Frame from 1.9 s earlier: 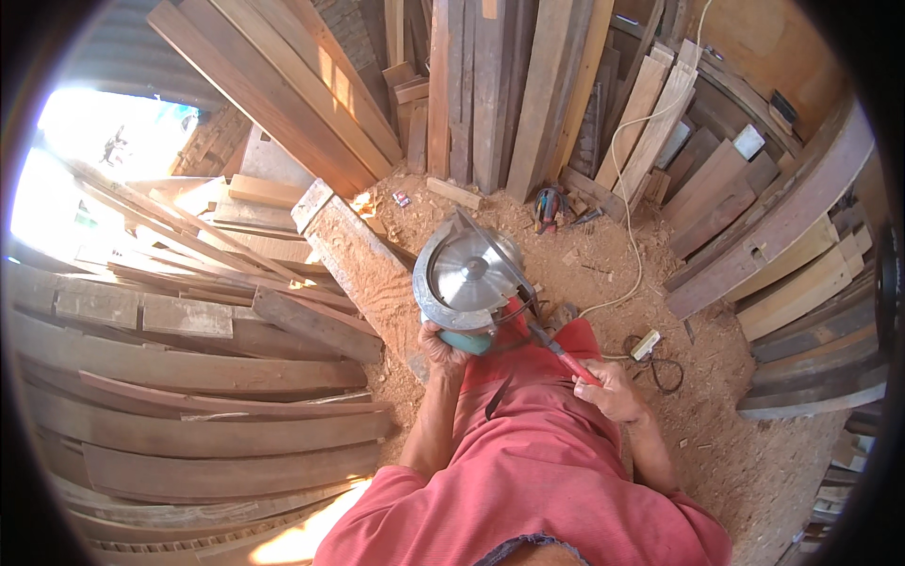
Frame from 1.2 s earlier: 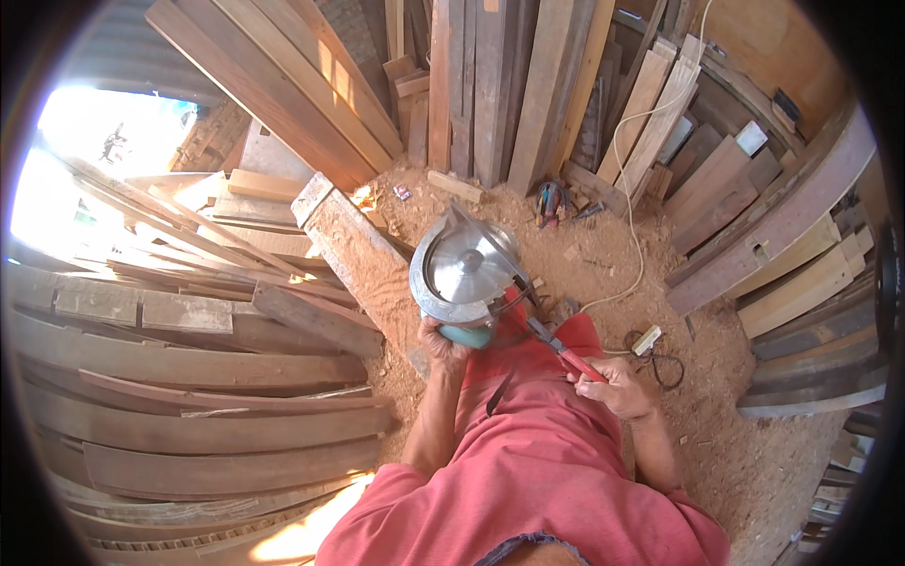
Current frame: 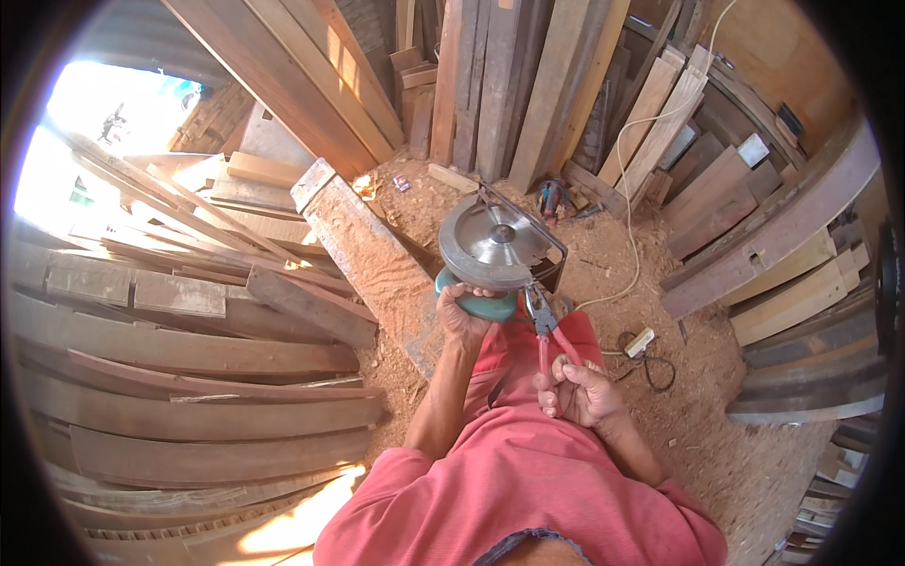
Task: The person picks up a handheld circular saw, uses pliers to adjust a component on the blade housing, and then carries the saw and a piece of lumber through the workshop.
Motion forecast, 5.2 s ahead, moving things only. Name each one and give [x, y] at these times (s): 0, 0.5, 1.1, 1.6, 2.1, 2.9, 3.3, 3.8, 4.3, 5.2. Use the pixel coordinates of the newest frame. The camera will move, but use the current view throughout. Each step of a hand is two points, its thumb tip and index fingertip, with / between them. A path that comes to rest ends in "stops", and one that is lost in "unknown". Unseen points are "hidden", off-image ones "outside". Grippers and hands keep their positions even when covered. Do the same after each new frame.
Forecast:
red-handled pliers: [549, 331] [567, 332] [558, 338] [547, 335] [550, 331] [556, 334] [553, 334] [551, 337] [561, 335] [558, 338]
right hand: [572, 367]/[565, 375] [579, 377]/[564, 373] [568, 372]/[559, 380] [562, 370]/[546, 374] [567, 369]/[559, 376] [571, 377]/[554, 366] [562, 370]/[555, 373] [568, 376]/[557, 378] [573, 370]/[561, 369] [580, 370]/[562, 360]

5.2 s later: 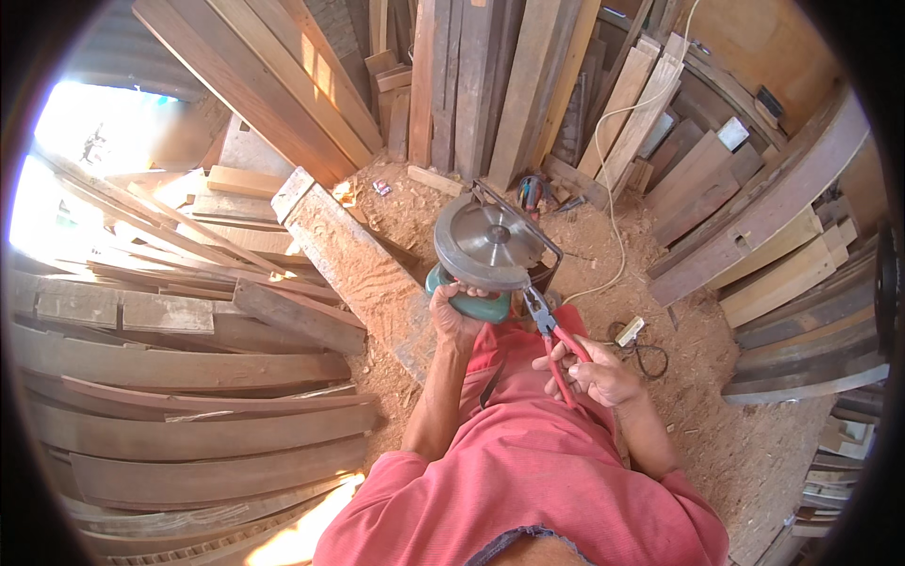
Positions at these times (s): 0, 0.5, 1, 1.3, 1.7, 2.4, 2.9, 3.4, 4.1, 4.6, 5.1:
handheld circular saw with teal handle: [489, 255] [492, 255] [492, 256] [491, 256] [488, 255] [488, 258] [481, 252] [471, 251] [460, 253] stops
red-handled pliers: [552, 333] [549, 336] [543, 340] [541, 341] [537, 337] [536, 342] [564, 331] [594, 367] [587, 352] [588, 372] [599, 296]
left hand: [455, 288]/[457, 284] [457, 290]/[460, 286] [453, 290]/[456, 283] [454, 289]/[456, 287] [451, 290]/[454, 290] [450, 292]/[454, 286] [444, 286]/[446, 282] [438, 288]/[440, 282] [429, 292]/[431, 282] stops
right hand: [576, 363]/[557, 354] [568, 358]/[558, 371] [560, 365]/[564, 380] [560, 365]/[557, 378] [560, 360]/[565, 386] [555, 372]/[566, 393] [594, 359]/[574, 371] [598, 369]/[599, 376] [592, 357]/[594, 363] [595, 381]/[595, 360] [609, 299]/[617, 301]

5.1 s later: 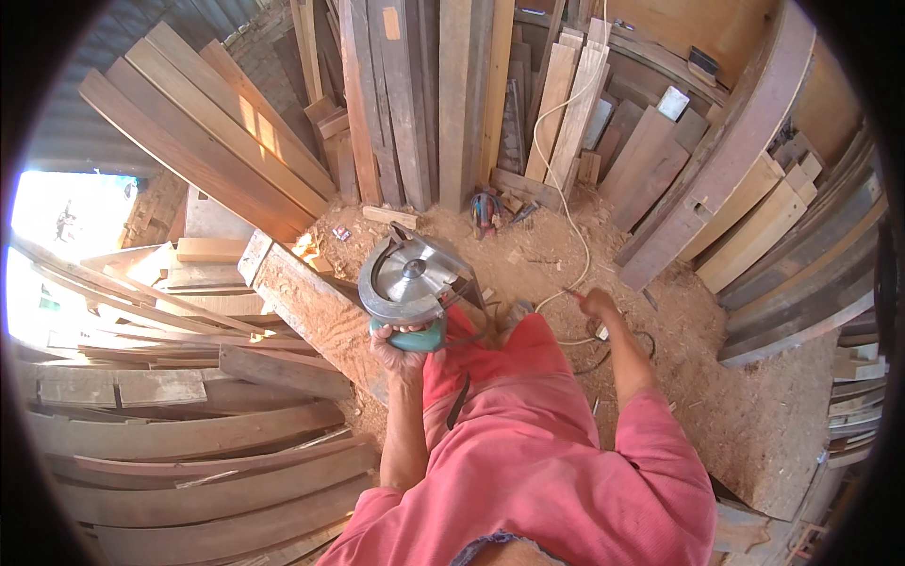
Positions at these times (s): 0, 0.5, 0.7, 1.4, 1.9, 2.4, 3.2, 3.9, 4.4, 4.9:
handheld circular saw with teal handle: [412, 287] [415, 285] [421, 280] [460, 273] [506, 278] [538, 276] [651, 265] [641, 332] [645, 284] [620, 244]
red-handled pliers: [577, 296] [553, 224] stops
left hand: [389, 330]/[389, 321] [393, 326]/[394, 323] [397, 323]/[400, 317] [422, 306]/[433, 297] [462, 303]/[463, 295] [498, 290]/[508, 288] [624, 271]/[623, 270] [539, 246]/[537, 249] [525, 245]/[523, 247] [529, 222]/[524, 225]
right hand: [580, 301]/[589, 300] [562, 325]/[564, 327] [555, 338]/[557, 336] [443, 344]/[416, 310] [484, 338]/[479, 293] [516, 330]/[524, 287] [630, 297]/[635, 281] [615, 336]/[622, 341] [626, 284]/[627, 293] [590, 246]/[593, 248]

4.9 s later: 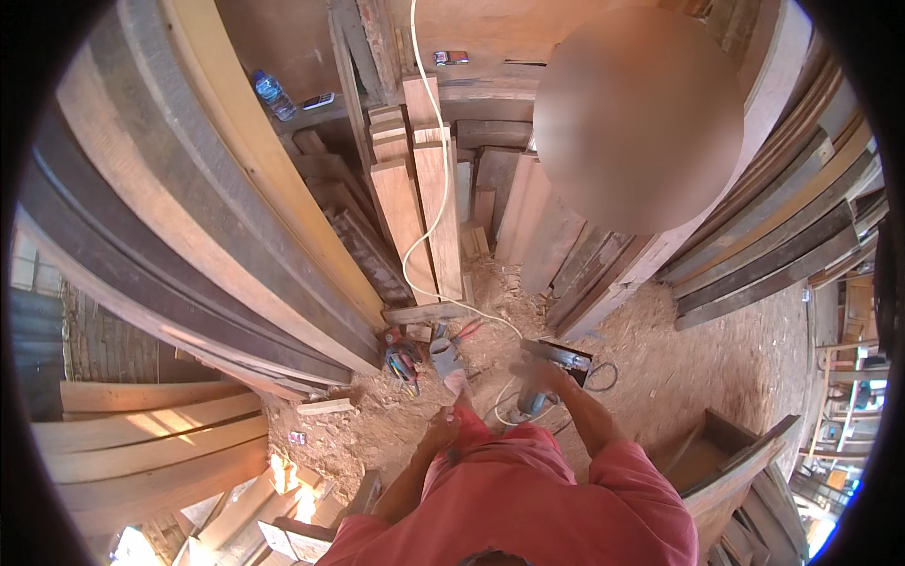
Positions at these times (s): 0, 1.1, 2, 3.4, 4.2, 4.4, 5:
handheld circular saw with teal handle: [552, 372] [515, 307] [497, 327] stops
short brown wooden plank: [562, 217] [562, 217] [562, 217] [510, 314] [551, 379] [560, 398] [546, 347]
left hand: [460, 419]/[454, 409] [472, 427]/[450, 410] [478, 427]/[457, 407] [490, 321]/[479, 315] [526, 417]/[526, 414] [522, 361]/[541, 370] [562, 375]/[559, 347]
right hand: [521, 377]/[523, 368] [501, 326]/[503, 324] [519, 281]/[530, 264] [521, 318]/[527, 301] [556, 361]/[564, 351] [574, 401]/[588, 376] [589, 370]/[576, 370]

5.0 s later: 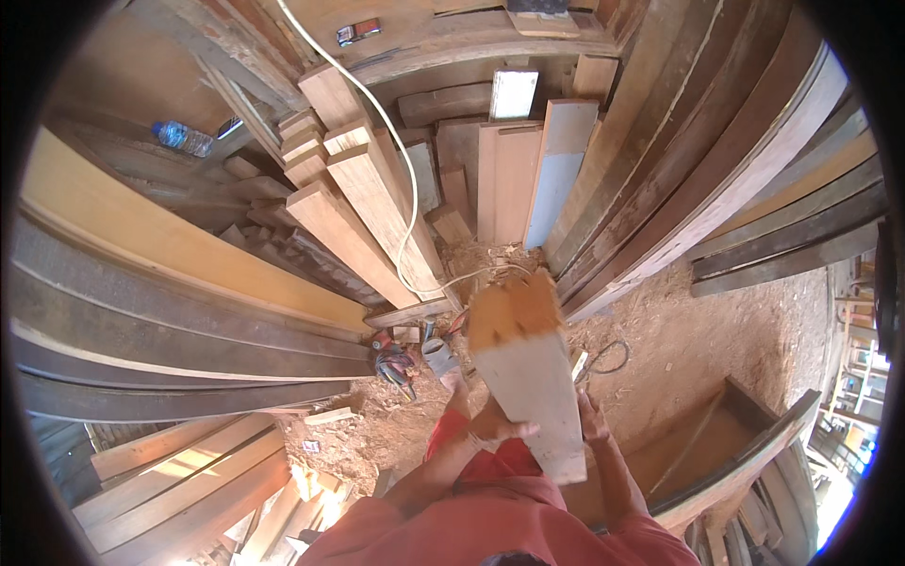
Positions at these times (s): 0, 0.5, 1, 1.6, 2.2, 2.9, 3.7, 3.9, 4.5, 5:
short brown wooden plank: [529, 371] [564, 377] [522, 366] [525, 394] [540, 368] [532, 318] [544, 207] [550, 189] stops
left hand: [536, 425]/[535, 387] [546, 452]/[542, 393] [531, 430]/[529, 387] [482, 329]/[490, 333] [511, 371]/[537, 376] [520, 294]/[534, 296] [531, 215]/[525, 223] [545, 211]/[534, 210] [427, 399]/[411, 393] [416, 258]/[392, 257]
right hand: [579, 396]/[566, 391] [583, 389]/[569, 387] [558, 398]/[561, 384] [558, 408]/[545, 391] [562, 339]/[544, 341] [557, 307]/[540, 300] [566, 255]/[588, 226] [559, 312]/[566, 290] [541, 414]/[541, 408] [550, 465]/[549, 464]

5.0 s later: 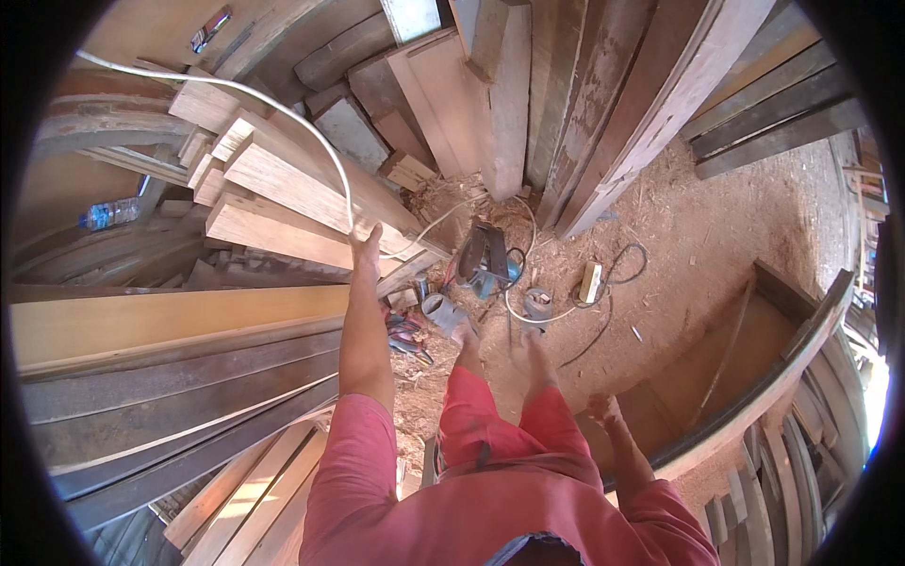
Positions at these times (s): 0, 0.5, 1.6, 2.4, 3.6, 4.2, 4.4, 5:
long white power cord: [353, 231] [398, 311] [374, 462] [373, 528] [478, 464] [484, 438] [456, 414] [486, 446]
left hand: [378, 224]/[355, 231] [424, 284]/[438, 300] [354, 387]/[372, 391] [342, 450]/[342, 456] [530, 399]/[523, 387] [535, 389]/[530, 390] [587, 353]/[580, 353] [681, 312]/[673, 314]
right hand: [585, 405]/[585, 404] [522, 329]/[531, 308] [510, 401]/[518, 401] [679, 434]/[690, 432] [645, 448]/[665, 447] [650, 444]/[655, 442] [668, 436]/[674, 442] [664, 428]/[679, 434]

